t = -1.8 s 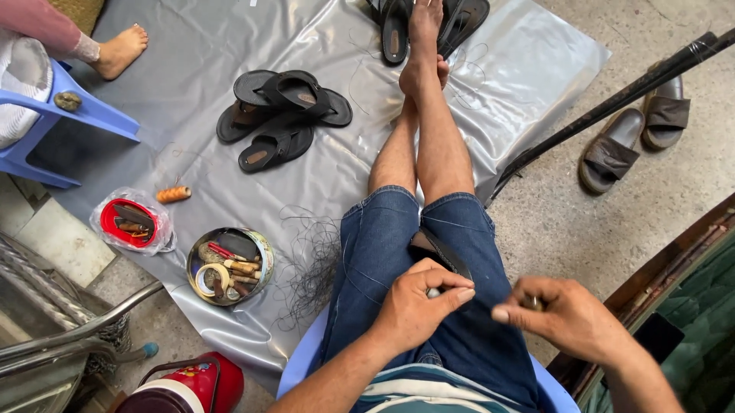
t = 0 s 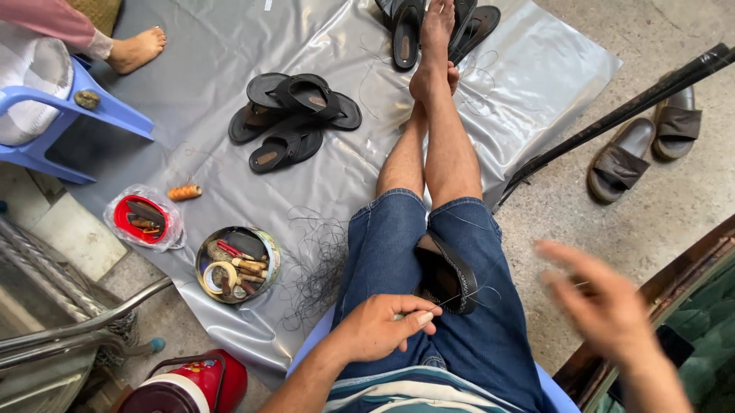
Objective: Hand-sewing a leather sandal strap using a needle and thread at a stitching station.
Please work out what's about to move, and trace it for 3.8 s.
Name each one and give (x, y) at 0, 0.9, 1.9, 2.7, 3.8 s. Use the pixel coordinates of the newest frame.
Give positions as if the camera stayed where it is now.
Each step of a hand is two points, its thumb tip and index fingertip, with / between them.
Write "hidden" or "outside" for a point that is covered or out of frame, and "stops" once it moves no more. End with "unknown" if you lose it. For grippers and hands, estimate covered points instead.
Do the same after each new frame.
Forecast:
thin sewing thread: (469, 294) (477, 305) (435, 288) (382, 291) (474, 303)
left hand: (427, 314)/(441, 315) (457, 298)/(461, 286) (376, 292)/(376, 290) (478, 314)/(477, 304) (457, 317)/(458, 317)
right hand: (560, 273)/(553, 243) (497, 310)/(490, 311) (525, 306)/(490, 292) (518, 315)/(488, 298) (509, 313)/(489, 299)

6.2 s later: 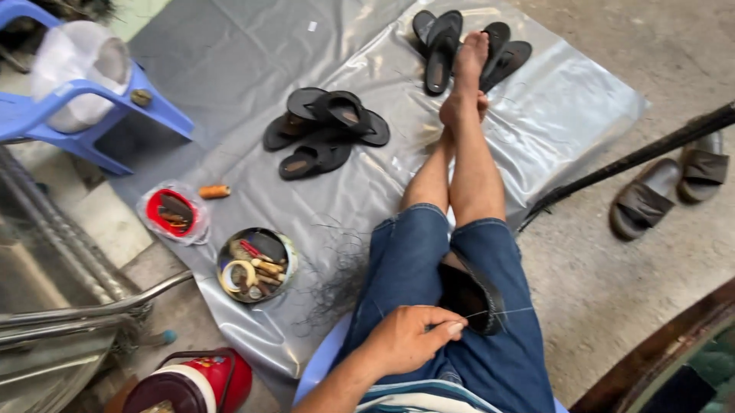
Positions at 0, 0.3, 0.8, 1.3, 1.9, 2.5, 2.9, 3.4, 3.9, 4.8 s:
black sandal with brown leather strap: (470, 293) (470, 290) (471, 288) (475, 285) (475, 287) (541, 176) (551, 174) (539, 192) (512, 196) (468, 281)
wooden-handled stitching awl: hidden (537, 318) (540, 309) (546, 314) (507, 268) (588, 253) (549, 265) (522, 275) (527, 278) (510, 305)
thin sewing thread: (494, 313) (477, 313) hidden hidden hidden (464, 270) (459, 274) (453, 280) (458, 294) (433, 340)
left hand: (456, 324)/(466, 324) (451, 329)/(461, 327) (459, 363)/(478, 368) (478, 309)/(482, 298) (493, 329)/(495, 305) (395, 270)/(407, 287) (406, 305)/(390, 271) (472, 291)/(467, 265) (459, 313)/(469, 303) (375, 328)/(387, 312)
right hand: (475, 37)/(487, 37) (513, 320)/(505, 301) (513, 312)/(511, 314) (514, 309)/(513, 314) (480, 285)/(496, 264) (560, 244)/(561, 228) (519, 253)/(528, 243) (488, 267)/(499, 259) (495, 272)/(504, 257) (490, 307)/(495, 280)

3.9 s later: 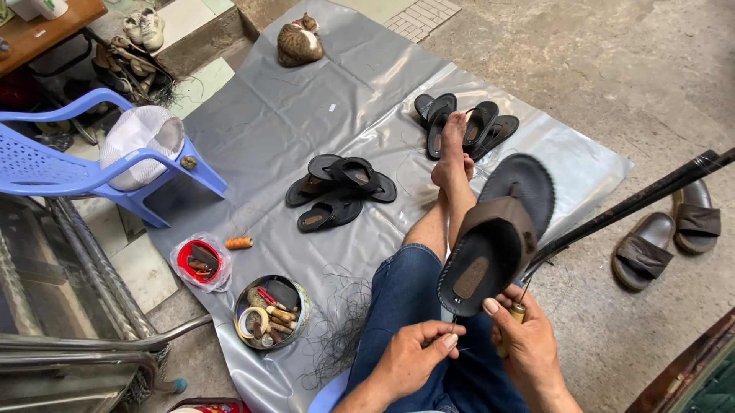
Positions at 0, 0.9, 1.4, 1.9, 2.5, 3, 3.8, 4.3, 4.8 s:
black sandal with brown leather strap: (496, 235) (464, 314) (461, 315) (459, 309) (461, 303) stops
wooden-handled stitching awl: (517, 310) (506, 338) (500, 327) (508, 346) (508, 351) (508, 354) (507, 351) (502, 356) (499, 357)
thin sewing thread: (454, 321) (431, 364) (417, 356) (388, 351) (387, 348) (390, 349) (396, 349) (476, 343) (482, 350)
left hand: (454, 338)/(464, 331) (379, 350)/(391, 338) (345, 314)/(350, 296) (477, 367)/(469, 354) (480, 358)/(476, 349) (485, 359)/(483, 353) (494, 358)/(492, 351) (462, 353)/(471, 351) (464, 349)/(493, 335)
right hand: (487, 304)/(496, 292) (486, 339)/(491, 315) (477, 331)/(478, 301) (516, 358)/(496, 342) (523, 365)/(494, 344) (525, 372)/(499, 348) (514, 359)/(501, 346) (506, 366)/(493, 351) (506, 370)/(493, 351)

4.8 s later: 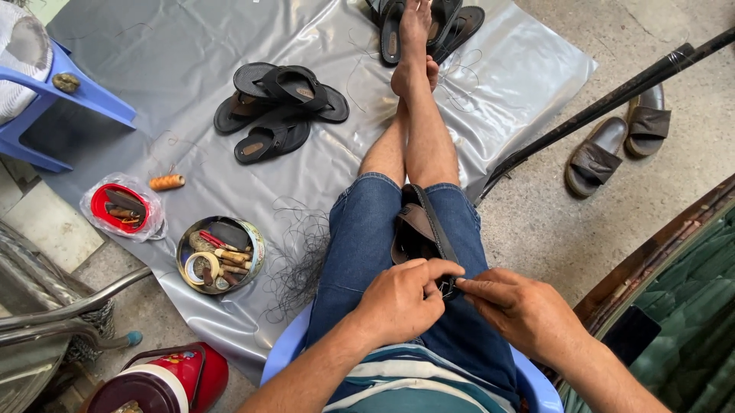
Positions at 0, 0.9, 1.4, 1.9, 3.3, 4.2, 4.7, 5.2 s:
wooden-handled stitching awl: (465, 289) (488, 293) hidden hidden (487, 294) (463, 286) (458, 285) hidden
thin sewing thread: (448, 288) hidden hidden (447, 288) (446, 294) (419, 284) (340, 286) (348, 289)
left hand: (430, 290)/(459, 269) (432, 300)/(443, 257) (412, 288)/(413, 257) (415, 298)/(422, 291) (421, 278)/(433, 267) (405, 292)/(410, 271) (433, 297)/(428, 287) (443, 297)/(441, 293)
right hand: (472, 302)/(458, 283) (457, 296)/(462, 301) (425, 301)/(424, 296) (689, 204)/(711, 179) (460, 296)/(460, 300) (470, 291)/(441, 281) (469, 289)/(440, 281) (475, 299)/(454, 281)

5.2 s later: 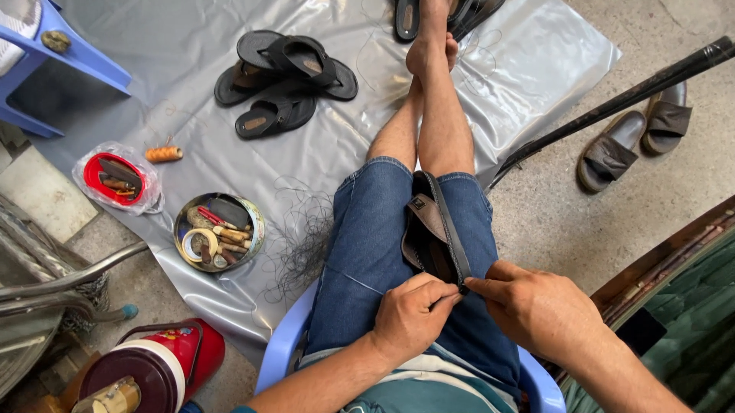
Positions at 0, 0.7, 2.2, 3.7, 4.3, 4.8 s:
black sandal with brown leather strap: (435, 232) (427, 234) (427, 236) (426, 244) stops
thin sewing thread: (358, 281) (358, 279) (457, 301) (518, 293) (450, 309) (444, 303)
left hand: (458, 296)/(456, 292) (435, 308)/(434, 303) (439, 299)/(461, 282) (408, 308)/(415, 301) (402, 348)/(411, 365) (427, 298)/(436, 287)
right hand: (490, 299)/(468, 279) (452, 319)/(444, 299) (510, 332)/(482, 298) (690, 242)/(672, 245) (460, 304)/(456, 306) (461, 305)/(456, 306)

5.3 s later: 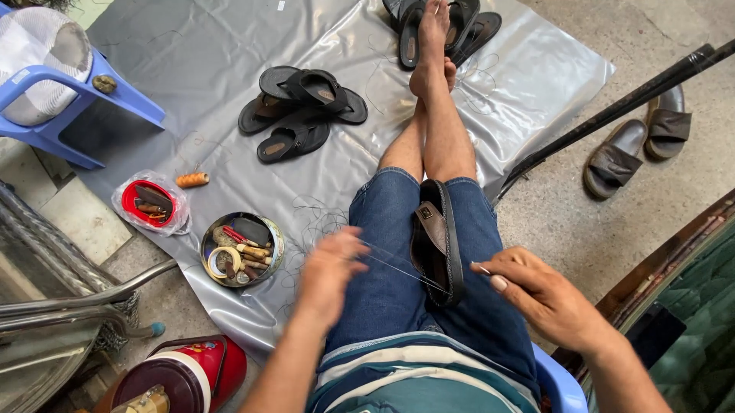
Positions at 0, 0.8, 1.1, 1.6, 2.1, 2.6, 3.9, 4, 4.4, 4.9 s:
wooden-handled stitching awl: (489, 273) (474, 296) (473, 296) (471, 294) (466, 297) (468, 296) (516, 297) (513, 295) (469, 309) (484, 303)
thin sewing thread: (404, 267) (376, 277) (372, 272) (378, 276) (444, 302) (454, 290) (468, 292) (467, 290) (435, 302) (522, 280)
left hand: (354, 251)/(354, 244) (452, 303)/(446, 299) (458, 303)/(454, 299) (459, 301)/(455, 299) (426, 317)/(429, 321) (445, 292)/(448, 275) (442, 298)/(460, 278) (444, 302)/(460, 277) (433, 306)/(430, 257) (426, 299)/(432, 294)
right hand: (493, 287)/(469, 271) (486, 301)/(458, 290) (485, 306)/(465, 290) (482, 301)/(464, 292) (476, 305)/(463, 294) (477, 306)/(465, 293) (485, 296)/(481, 297) (483, 295)/(479, 298) (447, 311)/(433, 298) (680, 273)/(687, 220)

